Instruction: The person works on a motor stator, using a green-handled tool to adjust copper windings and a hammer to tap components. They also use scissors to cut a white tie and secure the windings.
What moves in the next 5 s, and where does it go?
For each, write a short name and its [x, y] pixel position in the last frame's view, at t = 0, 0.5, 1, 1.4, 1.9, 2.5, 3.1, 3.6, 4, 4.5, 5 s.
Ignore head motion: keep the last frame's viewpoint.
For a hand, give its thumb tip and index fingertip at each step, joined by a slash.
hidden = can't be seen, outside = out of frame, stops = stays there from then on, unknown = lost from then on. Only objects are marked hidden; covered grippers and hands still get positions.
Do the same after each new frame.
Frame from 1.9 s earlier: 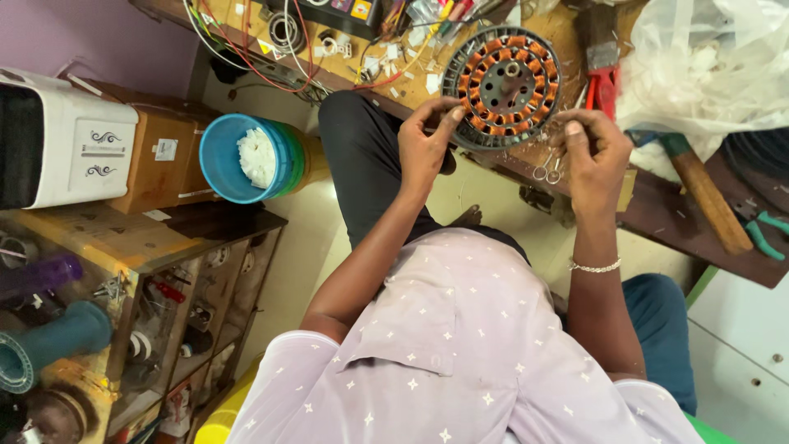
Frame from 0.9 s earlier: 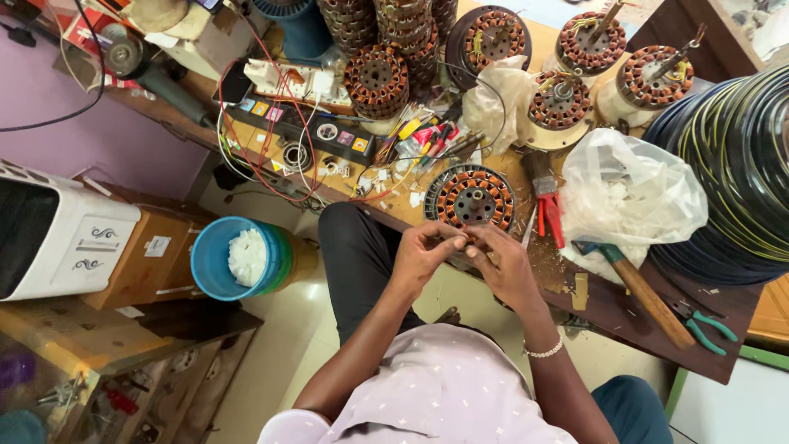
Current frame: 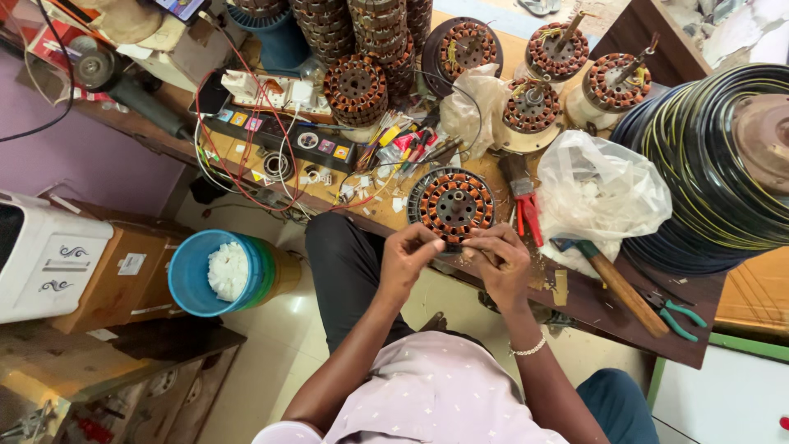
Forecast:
left hand: [439, 243]/[436, 247] [403, 206]/[409, 205] [408, 200]/[409, 194] [452, 269]/[460, 240] [446, 261]/[446, 250] [438, 253]/[440, 242] [444, 254]/[446, 244] [445, 254]/[445, 243] [450, 254]/[451, 242] [429, 229]/[426, 220] [449, 237]/[447, 227]
right hand: [466, 250]/[469, 240] [520, 240]/[519, 235] [530, 245]/[527, 243] [474, 259]/[473, 255] [459, 262]/[459, 258] [464, 262]/[467, 256] [461, 259]/[461, 252] [475, 259]/[470, 258] [465, 259]/[466, 251] [500, 249]/[499, 253] [500, 239]/[498, 242]

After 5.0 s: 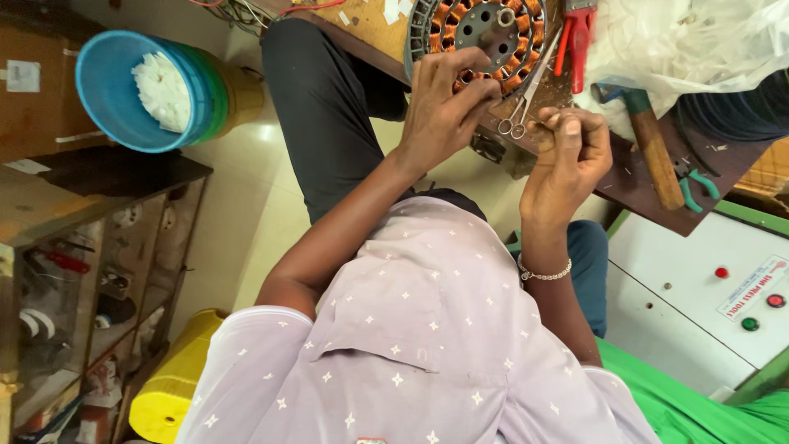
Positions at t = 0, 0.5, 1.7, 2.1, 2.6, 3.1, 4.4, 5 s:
left hand: [491, 103]/[494, 91] [504, 103]/[501, 90] [494, 91]/[514, 86] [470, 67]/[490, 47] [480, 104]/[524, 79] [494, 105]/[519, 85] [500, 107]/[521, 92] [499, 106]/[516, 93]
right hand: [573, 120]/[567, 123] [551, 125]/[544, 129] [562, 133]/[554, 143] [562, 129]/[552, 141] [545, 123]/[536, 138] [534, 122]/[532, 132] [526, 116]/[524, 129] [547, 131]/[548, 128]

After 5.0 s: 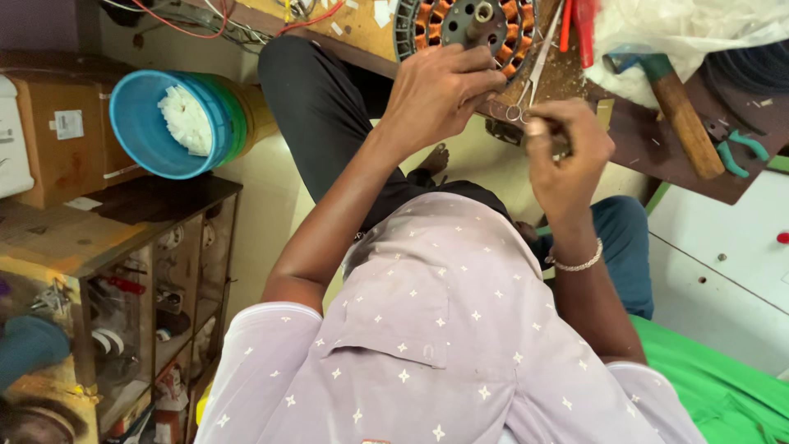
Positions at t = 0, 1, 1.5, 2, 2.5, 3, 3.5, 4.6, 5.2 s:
left hand: [483, 98]/[498, 82] [491, 97]/[497, 78] [491, 92]/[500, 71] [492, 96]/[500, 75] [493, 96]/[501, 77] [494, 93]/[507, 68] [496, 96]/[502, 75] [465, 60]/[494, 43] [373, 21]/[374, 10]
right hand: [533, 116]/[534, 112] [496, 118]/[517, 57] [497, 141]/[496, 123] [504, 136]/[500, 98] [519, 118]/[523, 75] [547, 94]/[544, 83] [511, 94]/[518, 87] [671, 126]/[663, 137] [654, 116]/[636, 124]

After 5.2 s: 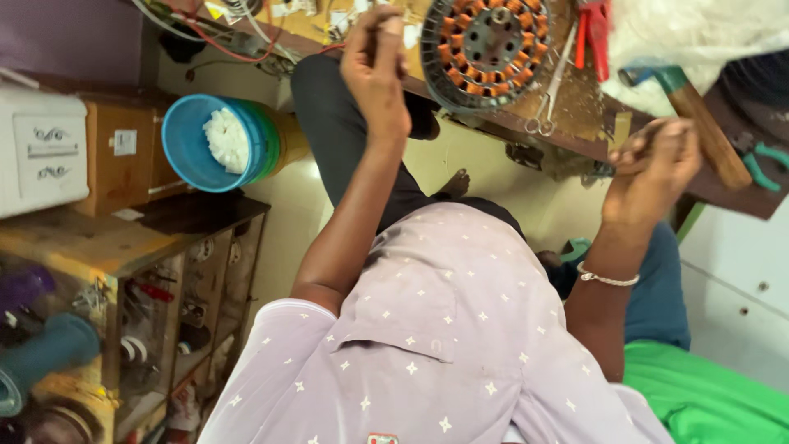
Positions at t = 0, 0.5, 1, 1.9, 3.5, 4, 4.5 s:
left hand: [399, 31]/[400, 21] [339, 58]/[350, 62] [347, 83]/[351, 88] [483, 222]/[484, 212] [460, 199]/[465, 195] [453, 180]/[458, 174] [454, 179]/[460, 173]
right hand: [674, 127]/[656, 135] [554, 144]/[551, 151] [510, 146]/[511, 148] [529, 278]/[524, 281] [493, 291]/[488, 290] [475, 259]/[484, 259] [489, 255]/[493, 258]

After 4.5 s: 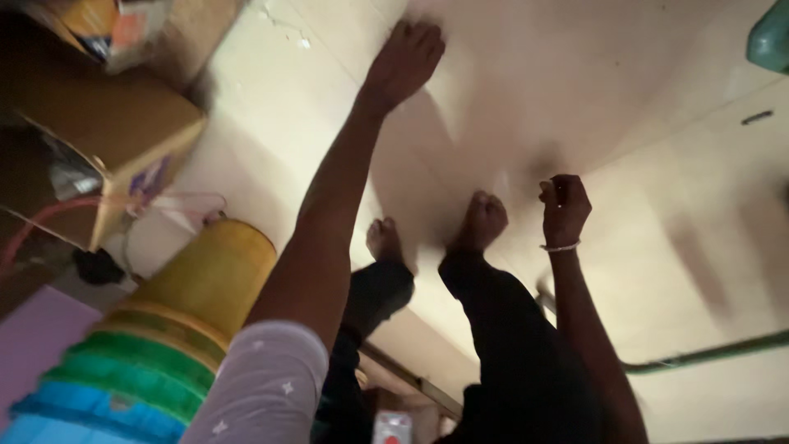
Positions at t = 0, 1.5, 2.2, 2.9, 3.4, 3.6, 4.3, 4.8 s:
left hand: [430, 54]/[438, 36] outside unknown
right hand: [544, 181]/[553, 183] [468, 411]/[386, 377] unknown

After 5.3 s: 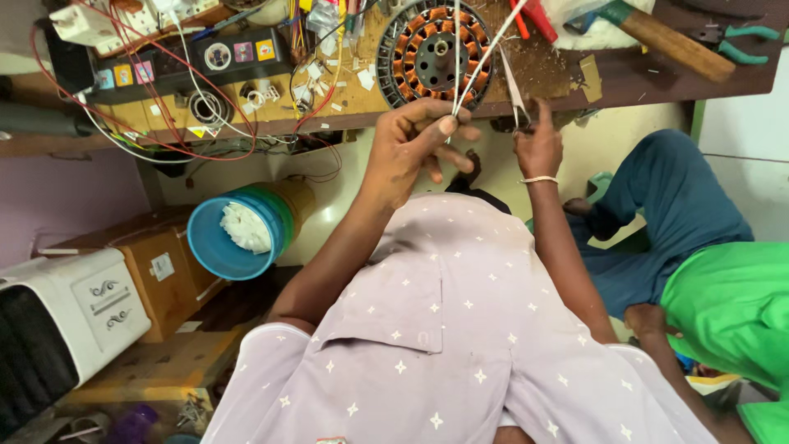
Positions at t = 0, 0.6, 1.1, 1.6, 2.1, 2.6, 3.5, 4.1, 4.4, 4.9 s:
steel scissors: [515, 96] [506, 171] [476, 166] [483, 158] [507, 184] hidden [588, 75] [558, 55] [584, 70] [649, 84]
long white tie: [475, 62] [583, 78] [562, 88] [555, 75] [443, 190] [520, 143] [489, 158] [495, 177] [500, 169] [512, 165]
left hand: [451, 121]/[465, 113] [487, 127]/[493, 126] [480, 134]/[485, 133] [487, 136]/[486, 113] [494, 169]/[502, 170] [493, 119]/[509, 118] [476, 96]/[490, 91] [492, 101]/[501, 74] [495, 89]/[494, 59] [506, 78]/[508, 59]
right hand: [518, 133]/[535, 102] [513, 230]/[494, 184] [502, 221]/[485, 176] [512, 227]/[490, 188] [551, 252]/[512, 228] [559, 108]/[569, 78] [484, 107]/[504, 81] [496, 110]/[521, 68] [494, 107]/[509, 75] [512, 101]/[534, 78]

